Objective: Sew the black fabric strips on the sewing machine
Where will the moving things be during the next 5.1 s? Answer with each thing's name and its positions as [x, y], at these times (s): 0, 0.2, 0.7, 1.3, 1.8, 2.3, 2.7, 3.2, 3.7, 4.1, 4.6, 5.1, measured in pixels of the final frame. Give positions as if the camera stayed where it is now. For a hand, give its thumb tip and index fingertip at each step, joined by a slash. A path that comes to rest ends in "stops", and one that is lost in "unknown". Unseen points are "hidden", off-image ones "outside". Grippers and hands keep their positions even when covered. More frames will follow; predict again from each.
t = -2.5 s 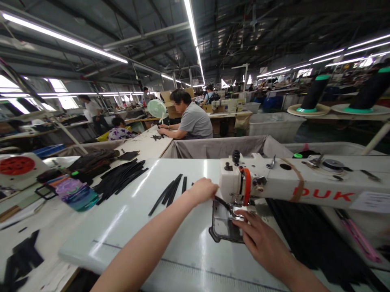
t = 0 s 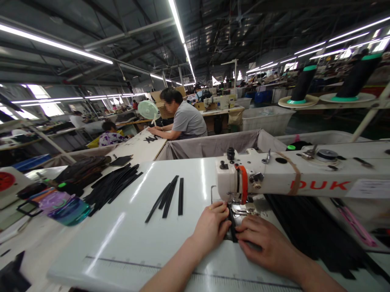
black fabric strip: [232, 224] [231, 219] [230, 210] [230, 210] [230, 209] [226, 206] [186, 200] stops
black fabric strip: hidden hidden hidden hidden hidden [271, 201] [252, 219] [237, 257] [235, 251] [237, 254] [239, 250] [234, 233]
left hand: [231, 221]/[233, 226] [231, 221]/[232, 225] [230, 222]/[235, 221] [230, 219]/[235, 219] [230, 217]/[233, 222] [224, 203]/[226, 206] [225, 211]/[226, 214] [225, 219]/[233, 214] [227, 218]/[233, 223] [228, 217]/[233, 222] stops
right hand: [242, 239]/[235, 240] [242, 235]/[234, 235] [240, 227]/[233, 222] [241, 227]/[233, 221] [241, 228]/[233, 222] [280, 208]/[280, 213] [258, 220]/[251, 211] [242, 239]/[230, 239] [247, 235]/[229, 227] [247, 235]/[229, 226] [242, 231]/[228, 225] [247, 239]/[236, 241]

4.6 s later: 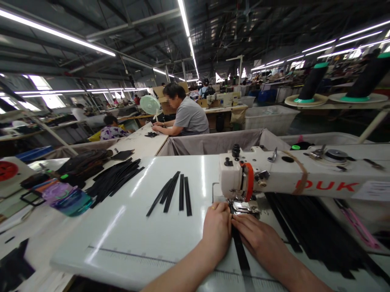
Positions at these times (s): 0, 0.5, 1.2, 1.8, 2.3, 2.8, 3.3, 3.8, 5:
black fabric strip: [239, 247] [235, 230] [232, 211] [232, 209] [232, 209] [227, 206] [232, 236] [234, 237] [232, 219]
right hand: [243, 228]/[229, 222] [248, 236]/[236, 238] [243, 222]/[232, 217] [243, 223]/[233, 215] [243, 224]/[233, 216] [246, 223]/[235, 216] [240, 238]/[231, 228] [241, 235]/[233, 229] [244, 231]/[235, 232]

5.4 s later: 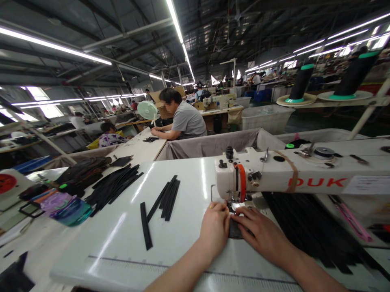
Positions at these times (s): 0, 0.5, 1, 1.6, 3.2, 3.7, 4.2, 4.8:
bunch of black fabric strips: [165, 198] [165, 198] [165, 198] [165, 198] [155, 185] hidden hidden hidden
left hand: [228, 215]/[234, 219] [229, 215]/[234, 219] [229, 212]/[232, 219] [223, 202]/[229, 204] [162, 195]/[168, 187] [196, 197]/[198, 187] [208, 205]/[214, 200] [209, 202]/[212, 200]

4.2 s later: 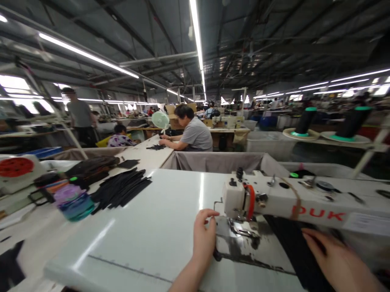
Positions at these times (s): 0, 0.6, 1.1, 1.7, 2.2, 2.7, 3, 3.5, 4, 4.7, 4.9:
black fabric strip: hidden [280, 229] [274, 230] [238, 264] [233, 269] [236, 271] [237, 272] [238, 271] [235, 248] [233, 230] [233, 230]
left hand: [212, 219]/[219, 216] [214, 216]/[216, 215] [219, 218]/[219, 215] [237, 235]/[232, 240] [228, 238]/[234, 240] [229, 236]/[237, 234] [230, 237]/[237, 236] [229, 234]/[234, 234] [229, 233]/[236, 236] stops
right hand: [312, 237]/[306, 232] [293, 245]/[288, 247] [287, 247]/[282, 249] [255, 267]/[237, 253] [244, 269]/[227, 255] [249, 267]/[230, 251] [250, 266]/[230, 251] [250, 260]/[231, 245] [250, 264]/[240, 268] [246, 248]/[232, 238] [245, 248]/[232, 238]

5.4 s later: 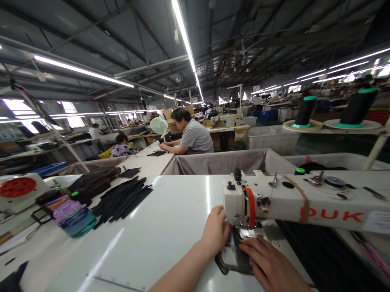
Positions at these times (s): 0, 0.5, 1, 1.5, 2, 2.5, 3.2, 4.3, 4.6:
black fabric strip: [230, 226] [208, 247] [241, 266] [244, 269] [244, 271] [245, 270] [240, 245] [238, 235] [238, 234]
left hand: [230, 226]/[237, 224] [213, 234]/[213, 230] [237, 259]/[243, 250] [239, 258]/[244, 245] [237, 257]/[242, 241] [237, 254]/[242, 242] [237, 250]/[242, 242] [236, 248]/[241, 235] [236, 247]/[241, 235]
right hand: [255, 261]/[239, 250] [256, 259]/[240, 251] [250, 266]/[244, 264] [251, 261]/[242, 256] [248, 258]/[241, 255] [251, 272]/[248, 277] [251, 260]/[242, 256] [252, 252]/[240, 243] [252, 252]/[240, 243]

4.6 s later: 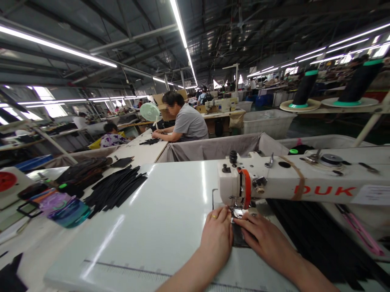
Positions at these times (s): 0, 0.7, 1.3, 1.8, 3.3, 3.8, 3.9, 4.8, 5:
black fabric strip: [232, 213] [231, 213] [186, 195] stops
black fabric strip: hidden [279, 209] [253, 258] [239, 257] [243, 257] [236, 236] [235, 233] [232, 214] [233, 214]
left hand: [230, 225]/[235, 214] [225, 206]/[230, 207] [240, 226]/[237, 230] [228, 220]/[230, 221] [229, 219]/[235, 224] stops
right hand: [245, 229]/[234, 222] [287, 212]/[282, 212] [242, 238]/[237, 244] [251, 243]/[231, 234] [242, 234]/[233, 231] [250, 247]/[240, 252] [249, 247]/[240, 253] [248, 230]/[234, 224] [248, 230]/[234, 224]

